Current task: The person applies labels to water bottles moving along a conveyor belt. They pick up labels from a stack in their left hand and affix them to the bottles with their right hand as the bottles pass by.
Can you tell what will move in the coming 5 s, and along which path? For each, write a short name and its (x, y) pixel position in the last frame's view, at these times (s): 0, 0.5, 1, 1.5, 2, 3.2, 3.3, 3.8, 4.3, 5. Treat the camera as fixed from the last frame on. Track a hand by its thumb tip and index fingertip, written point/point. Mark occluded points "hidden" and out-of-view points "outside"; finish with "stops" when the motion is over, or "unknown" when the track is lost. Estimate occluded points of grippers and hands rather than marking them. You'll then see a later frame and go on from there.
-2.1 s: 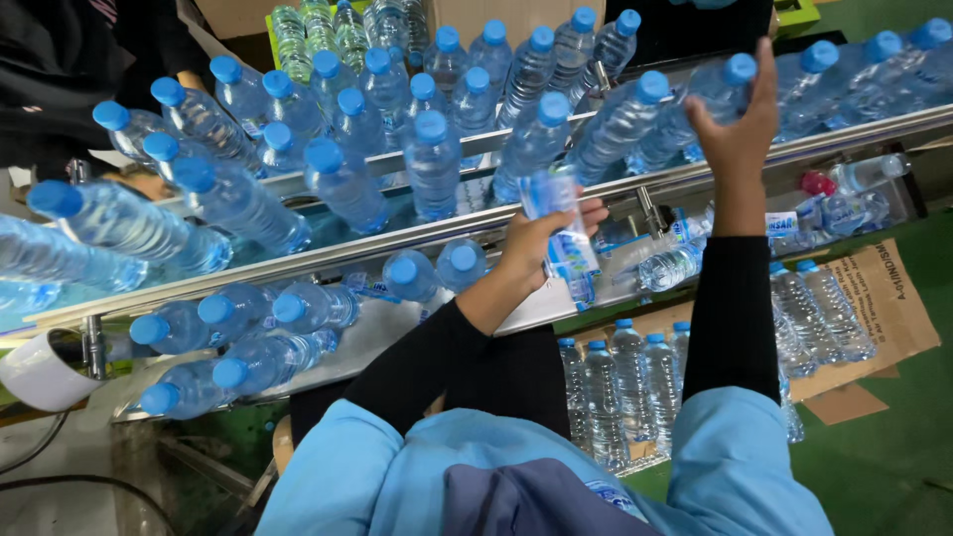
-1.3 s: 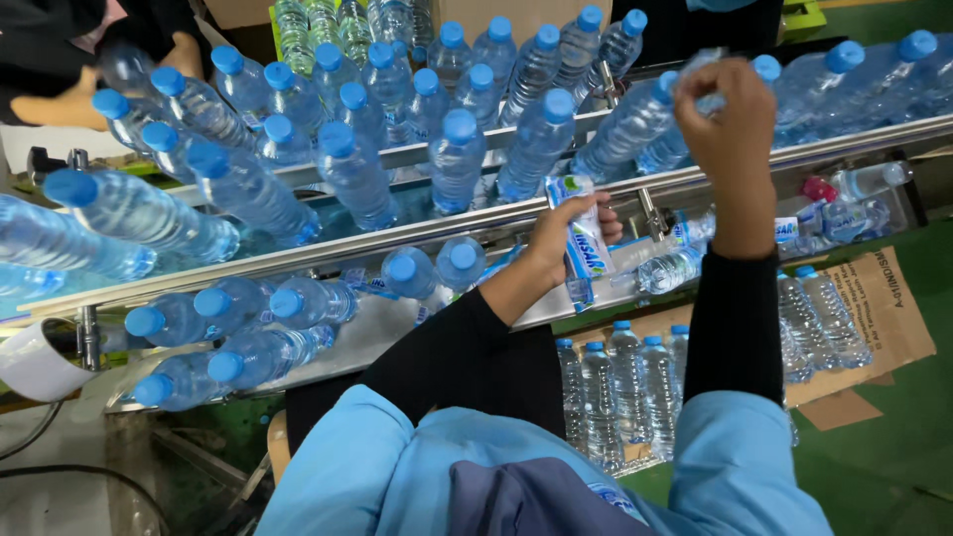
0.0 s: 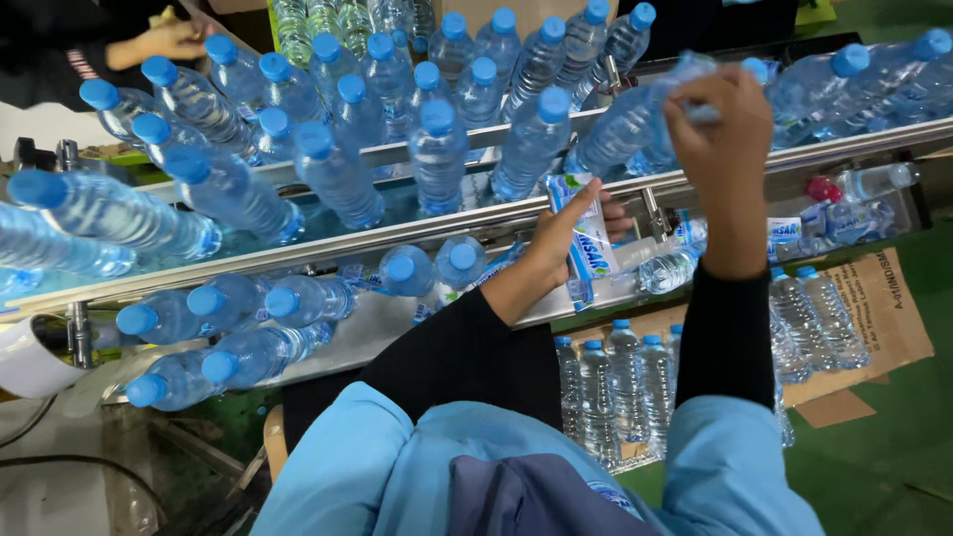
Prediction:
stack of blue and white labels: (582, 235) (576, 228) (574, 226) (576, 240) (564, 214) (564, 213) (566, 224) (552, 233) (550, 229) (549, 224)
single sleeve label: hidden hidden hidden hidden hidden hidden (575, 184) (599, 191) hidden hidden
left hand: (598, 184)/(612, 197) (604, 196)/(607, 201) (602, 184)/(580, 205) (583, 164)/(584, 197) (582, 194)/(588, 181) (583, 193)/(564, 214) (570, 204)/(561, 214) (576, 203)/(570, 186) (575, 201)/(563, 192) (570, 202)/(575, 195)
right hand: (669, 104)/(674, 95) (669, 126)/(790, 76) (594, 203)/(610, 191) (637, 173)/(640, 166) (594, 128)/(658, 54) (597, 198)/(640, 154) (584, 214)/(598, 207) (622, 174)/(626, 169) (634, 174)/(632, 181) (613, 130)/(717, 73)

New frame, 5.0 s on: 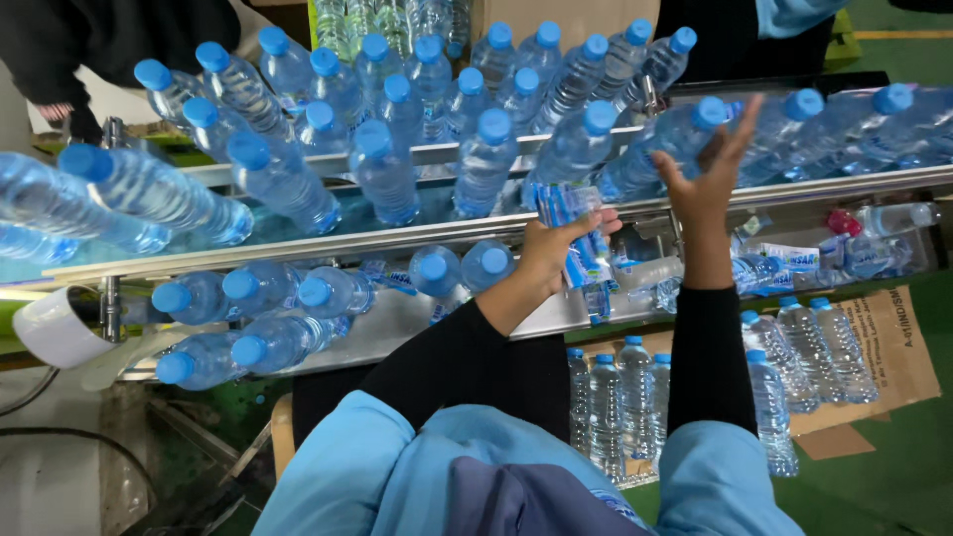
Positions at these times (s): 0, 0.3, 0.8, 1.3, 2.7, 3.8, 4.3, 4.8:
stack of blue and white labels: (578, 235) (587, 241) (590, 256) (580, 242) (572, 236) stops
single sleeve label: hidden hidden (633, 194) (675, 110) hidden hidden hidden hidden
left hand: (602, 215)/(606, 209) (613, 210)/(612, 210) (616, 209)/(610, 215) (602, 210)/(609, 210) (596, 210)/(587, 206) (599, 216)/(588, 209) (578, 204)/(592, 209) (605, 217)/(591, 210)
right hand: (649, 148)/(759, 99) (683, 140)/(795, 96) (673, 180)/(676, 181) (679, 108)/(686, 93) (628, 193)/(711, 147) (598, 225)/(624, 195) (619, 109)/(626, 100) (628, 182)/(740, 147)

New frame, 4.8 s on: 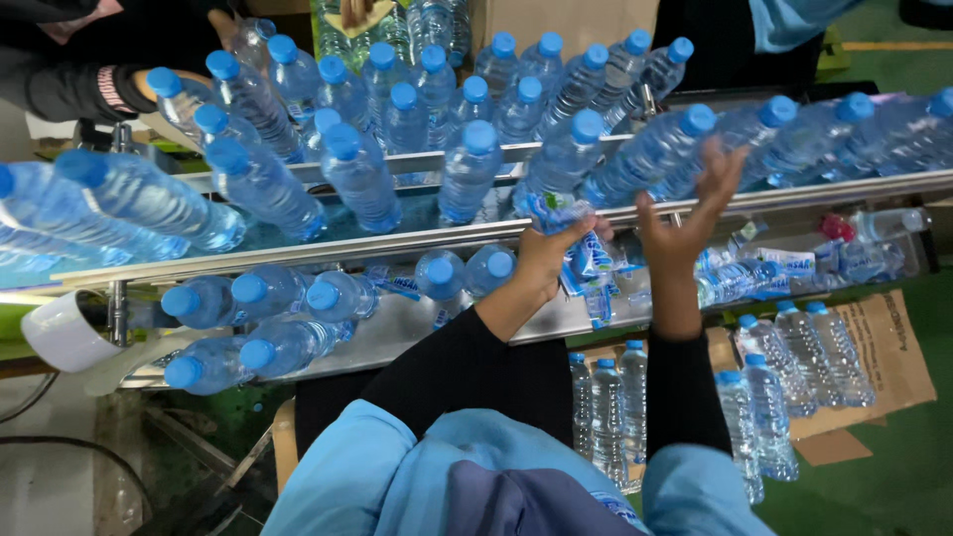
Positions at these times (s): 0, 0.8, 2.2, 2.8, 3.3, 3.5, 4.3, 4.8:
stack of blue and white labels: (578, 241) (578, 238) (576, 237) (579, 244) (586, 245) (594, 244) (595, 251) (605, 249)
left hand: (611, 218)/(596, 211) (599, 218)/(605, 203) (591, 209)/(582, 214) (592, 213)/(605, 209) (609, 239)/(615, 214) (615, 224)/(621, 220) (609, 206)/(619, 218) (631, 232)/(636, 215)
right hand: (634, 183)/(743, 148) (631, 166)/(745, 95) (622, 209)/(666, 158) (690, 99)/(691, 101) (699, 128)/(773, 90) (692, 146)/(815, 119) (629, 144)/(669, 84) (655, 161)/(775, 104)

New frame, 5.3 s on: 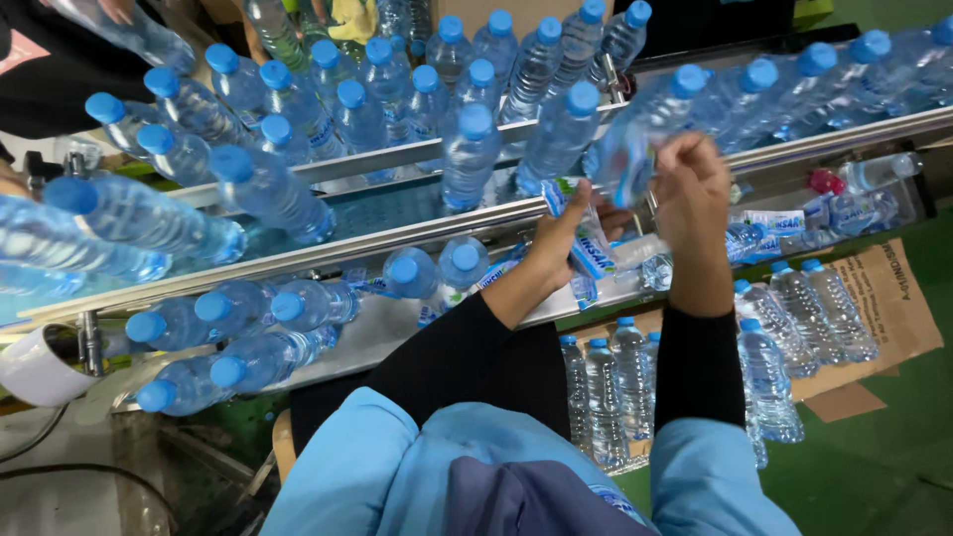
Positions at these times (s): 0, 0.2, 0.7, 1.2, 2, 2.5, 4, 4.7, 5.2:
stack of blue and white labels: (582, 235) (576, 238) (565, 228) (571, 235) (562, 243) (556, 223) (555, 223) (568, 229) (559, 231)
single sleeve label: (628, 164) (624, 93) hidden hidden hidden hidden hidden hidden hidden
left hand: (596, 174)/(605, 206) (584, 189)/(599, 198) (588, 193)/(577, 195) (578, 184)/(599, 196) (565, 191)/(581, 196) (581, 208)/(582, 185) (561, 178)/(581, 189) (588, 194)/(581, 193) (571, 221)/(580, 194)
right hand: (663, 157)/(668, 158) (609, 95)/(614, 91) (624, 163)/(724, 110) (656, 84)/(665, 83) (635, 143)/(645, 147) (602, 142)/(691, 50) (633, 75)/(650, 61) (587, 213)/(600, 194) (614, 83)/(609, 73)

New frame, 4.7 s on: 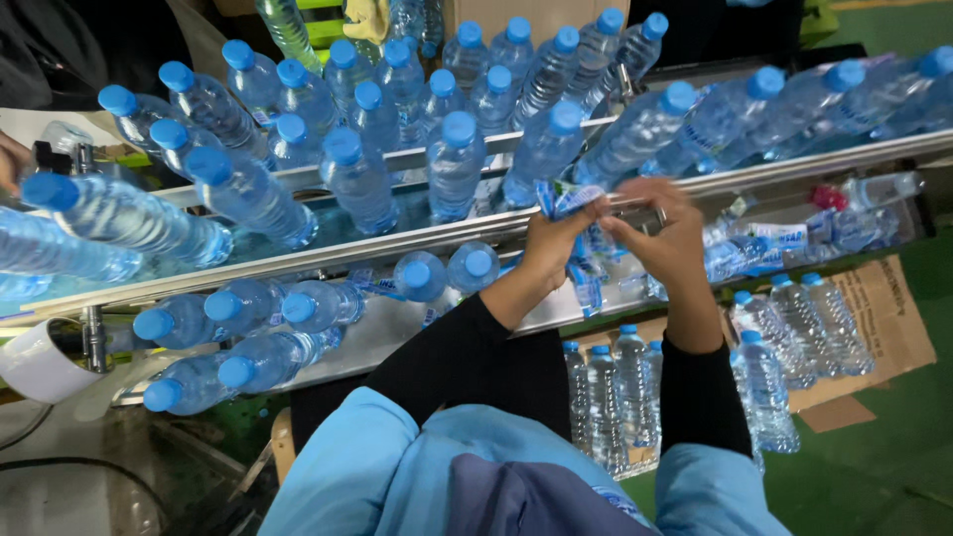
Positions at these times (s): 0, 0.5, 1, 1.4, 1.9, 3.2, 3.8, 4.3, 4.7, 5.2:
stack of blue and white labels: (579, 235) (569, 236) (571, 230) (584, 231) (583, 233) (569, 238) (574, 244) (561, 223) (567, 238) (512, 274)
left hand: (601, 200)/(593, 199) (582, 227)/(591, 200) (587, 228)/(594, 191) (607, 215)/(598, 216) (608, 196)/(593, 201) (596, 210)/(585, 193) (594, 198)/(600, 225) (584, 202)/(588, 195) (588, 197)/(580, 212) (519, 224)/(539, 229)
right hand: (600, 220)/(614, 201) (633, 91)/(630, 81) (688, 100)/(710, 67) (685, 121)/(801, 80) (604, 216)/(617, 212) (636, 182)/(640, 182) (634, 157)/(638, 161) (623, 134)/(696, 83) (584, 214)/(591, 206) (608, 93)/(612, 94)

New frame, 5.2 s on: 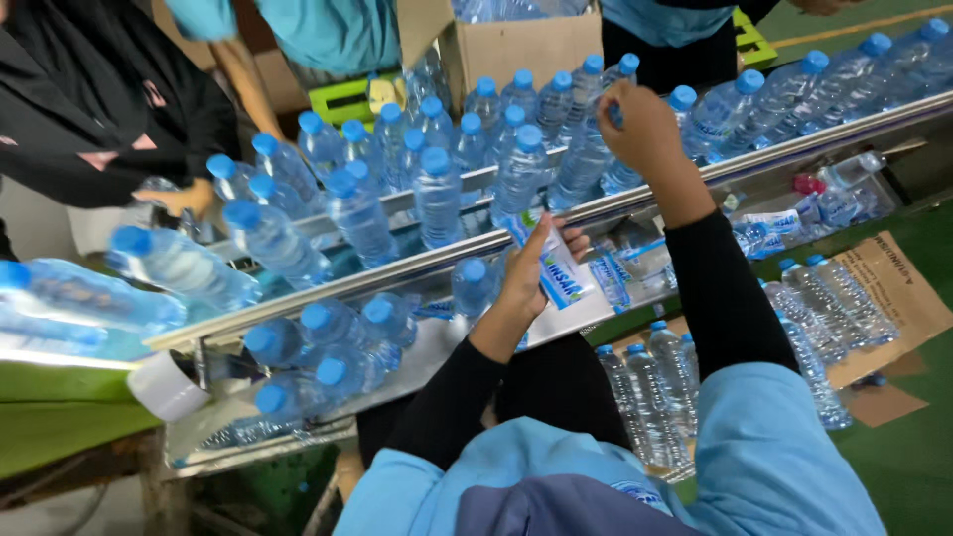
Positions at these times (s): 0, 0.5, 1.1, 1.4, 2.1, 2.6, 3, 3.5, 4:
stack of blue and white labels: (548, 264) (569, 255) (608, 238) (604, 243) (620, 246) (623, 253) (619, 240) (624, 234) (634, 220)
single sleeve label: hidden hidden hidden (676, 212) (659, 236) (671, 239) (682, 190) (719, 85) hidden
left hand: (548, 217)/(565, 223) (572, 215)/(585, 220) (620, 210)/(622, 196) (633, 226)/(617, 211) (664, 254)/(645, 229) (664, 263)/(648, 243) (642, 218)/(640, 230) (644, 219)/(646, 202) (653, 196)/(635, 208)
right hand: (602, 109)/(605, 109) (651, 83)/(657, 79) (724, 100)/(737, 94) (676, 203)/(685, 209) (672, 216)/(685, 239) (702, 216)/(696, 238) (679, 193)/(692, 197) (707, 93)/(728, 62) (722, 174)/(729, 146)

